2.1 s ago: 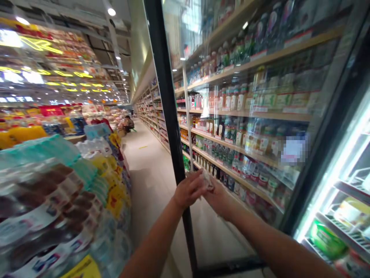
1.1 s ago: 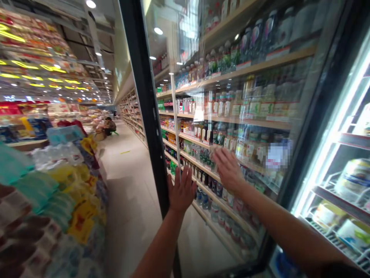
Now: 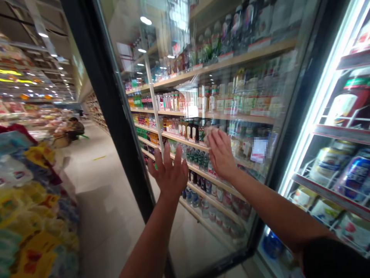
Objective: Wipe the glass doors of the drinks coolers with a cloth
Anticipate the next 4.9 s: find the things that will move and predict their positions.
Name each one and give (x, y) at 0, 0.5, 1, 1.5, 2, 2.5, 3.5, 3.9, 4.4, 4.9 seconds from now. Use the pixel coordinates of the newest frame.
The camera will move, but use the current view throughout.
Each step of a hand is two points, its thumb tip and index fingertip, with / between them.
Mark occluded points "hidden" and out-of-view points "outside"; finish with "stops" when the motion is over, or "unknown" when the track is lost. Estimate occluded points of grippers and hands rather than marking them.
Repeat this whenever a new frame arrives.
small whitish cloth: (210, 135) (228, 140) (258, 117) (245, 119) (208, 139) (205, 123) (164, 90) (179, 71) (221, 51) (218, 83)
black-framed glass cooler door: (208, 127) (206, 126) (207, 125) (206, 126) (204, 125) (200, 125) stops
left hand: (184, 163)/(180, 149) (185, 158)/(177, 144) (184, 157)/(177, 142) (184, 157)/(176, 142) (183, 156)/(175, 142) (183, 156)/(176, 140) (181, 156)/(174, 141) (181, 156)/(174, 142) (182, 132)/(171, 113) (181, 131)/(171, 113)
right hand: (216, 147)/(215, 131) (234, 145)/(233, 132) (250, 131)/(255, 115) (239, 134)/(241, 119) (221, 143)/(213, 132) (215, 134)/(205, 120) (185, 91)/(173, 81) (197, 77)/(196, 74) (221, 66)/(218, 47) (223, 94)/(218, 79)

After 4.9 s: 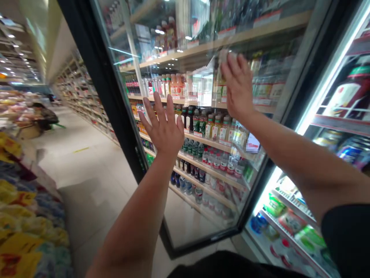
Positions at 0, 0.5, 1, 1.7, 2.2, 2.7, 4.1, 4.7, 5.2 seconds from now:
small whitish cloth: (226, 62) (229, 91) (264, 71) (270, 92) (258, 109) (205, 95) (233, 123) (237, 121) (244, 97)
black-framed glass cooler door: (202, 112) (201, 111) (208, 107) (216, 114) (215, 117) (204, 117) (202, 117) (202, 114) (202, 113)
left hand: (180, 119)/(169, 97) (180, 117)/(168, 96) (181, 116)/(169, 96) (182, 116)/(170, 97) (179, 139)/(170, 125) (178, 152)/(171, 140) (178, 147)/(173, 137) (181, 146)/(175, 134) (181, 145)/(175, 133)
right hand: (231, 75)/(225, 57) (234, 101)/(228, 87) (261, 88)/(260, 72) (267, 107)/(265, 91) (254, 120)/(252, 106) (208, 116)/(197, 101) (235, 134)/(231, 122) (235, 135)/(233, 123) (238, 117)/(237, 101)

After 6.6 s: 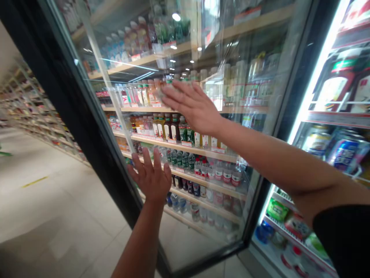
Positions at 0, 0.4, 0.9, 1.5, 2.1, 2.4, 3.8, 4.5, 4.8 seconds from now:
small whitish cloth: (162, 93) (188, 54) (239, 57) (272, 82) (261, 79) (243, 88) (175, 106) (169, 52) (190, 75)
black-framed glass cooler door: (191, 120) (193, 120) (199, 121) (199, 118) (195, 121) (195, 122) (201, 119) (204, 122) (205, 121)
left hand: (167, 164)/(156, 150) (167, 164)/(156, 150) (170, 103)/(156, 70) (178, 108)/(160, 67) (168, 104)/(156, 70) (167, 103)/(153, 73) (179, 122)/(184, 99) (193, 96)/(198, 70) (195, 97)/(205, 70)
right hand: (187, 96)/(166, 83) (205, 68)/(190, 54) (245, 76)/(238, 59) (264, 101)/(265, 81) (253, 100)/(254, 78) (242, 105)/(237, 86) (210, 105)/(204, 78) (230, 121)/(226, 101) (231, 121)/(227, 101)

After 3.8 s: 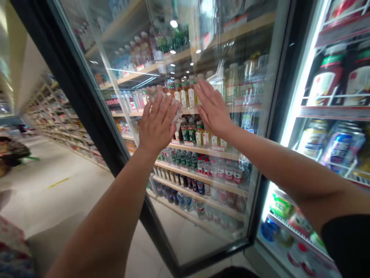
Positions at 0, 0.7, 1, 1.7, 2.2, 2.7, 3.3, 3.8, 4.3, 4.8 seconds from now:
small whitish cloth: (171, 110) (161, 68) (179, 84) (138, 60) (180, 147) (165, 141) (157, 132) (188, 141) (198, 121) (197, 78)
black-framed glass cooler door: (192, 120) (197, 122) (198, 121) (199, 122) (198, 123) stops
left hand: (174, 124)/(178, 104) (184, 101)/(187, 79) (186, 102)/(192, 79) (163, 97)/(163, 68) (170, 153)/(183, 142) (168, 156)/(177, 143) (171, 150)/(176, 135) (181, 149)/(194, 138) (197, 137)/(210, 124) (201, 100)/(206, 77)
right hand: (198, 108)/(193, 86) (220, 120)/(215, 103) (222, 120)/(216, 103) (221, 120)/(215, 102) (219, 120)/(213, 103) (218, 120)/(212, 103) (219, 121)/(213, 103) (218, 121)/(212, 104) (236, 110)/(245, 93) (231, 115)/(241, 97)

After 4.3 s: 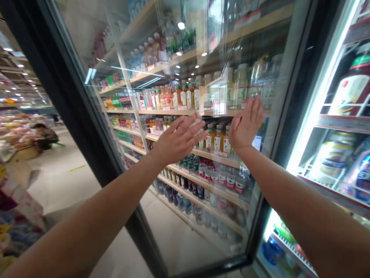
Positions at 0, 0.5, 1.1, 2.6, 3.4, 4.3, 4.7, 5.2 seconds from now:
small whitish cloth: (195, 124) (195, 76) (152, 42) (160, 124) (183, 130) (196, 130) (196, 126) (195, 126)
black-framed glass cooler door: (195, 127) (194, 128) (197, 129) (200, 127) (196, 125) (192, 124) (191, 125) (192, 120)
left hand: (193, 140)/(207, 127) (198, 101)/(205, 76) (173, 81)/(170, 48) (173, 140)/(177, 120) (187, 150)/(191, 129) (166, 154)/(157, 136) (166, 153)/(158, 135) (166, 151)/(159, 134)
right hand: (238, 114)/(251, 95) (233, 119)/(247, 99) (233, 121)/(242, 101) (230, 122)/(239, 102) (212, 132)/(211, 111) (199, 138)/(195, 122) (197, 138)/(193, 116) (201, 135)/(192, 116)

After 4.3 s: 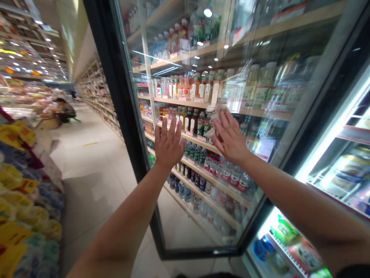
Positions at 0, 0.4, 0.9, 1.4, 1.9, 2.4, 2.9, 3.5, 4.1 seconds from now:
small whitish cloth: (216, 122) (219, 118) (216, 118) (247, 100) (266, 98) (291, 105) (275, 109) (287, 90) (227, 91)
right hand: (218, 130)/(216, 114) (216, 130)/(217, 107) (220, 128)/(215, 108) (244, 121)/(248, 95) (251, 123)/(259, 98) (276, 116)/(294, 94) (270, 118)/(283, 92) (274, 109)/(291, 84) (224, 108)/(225, 81)

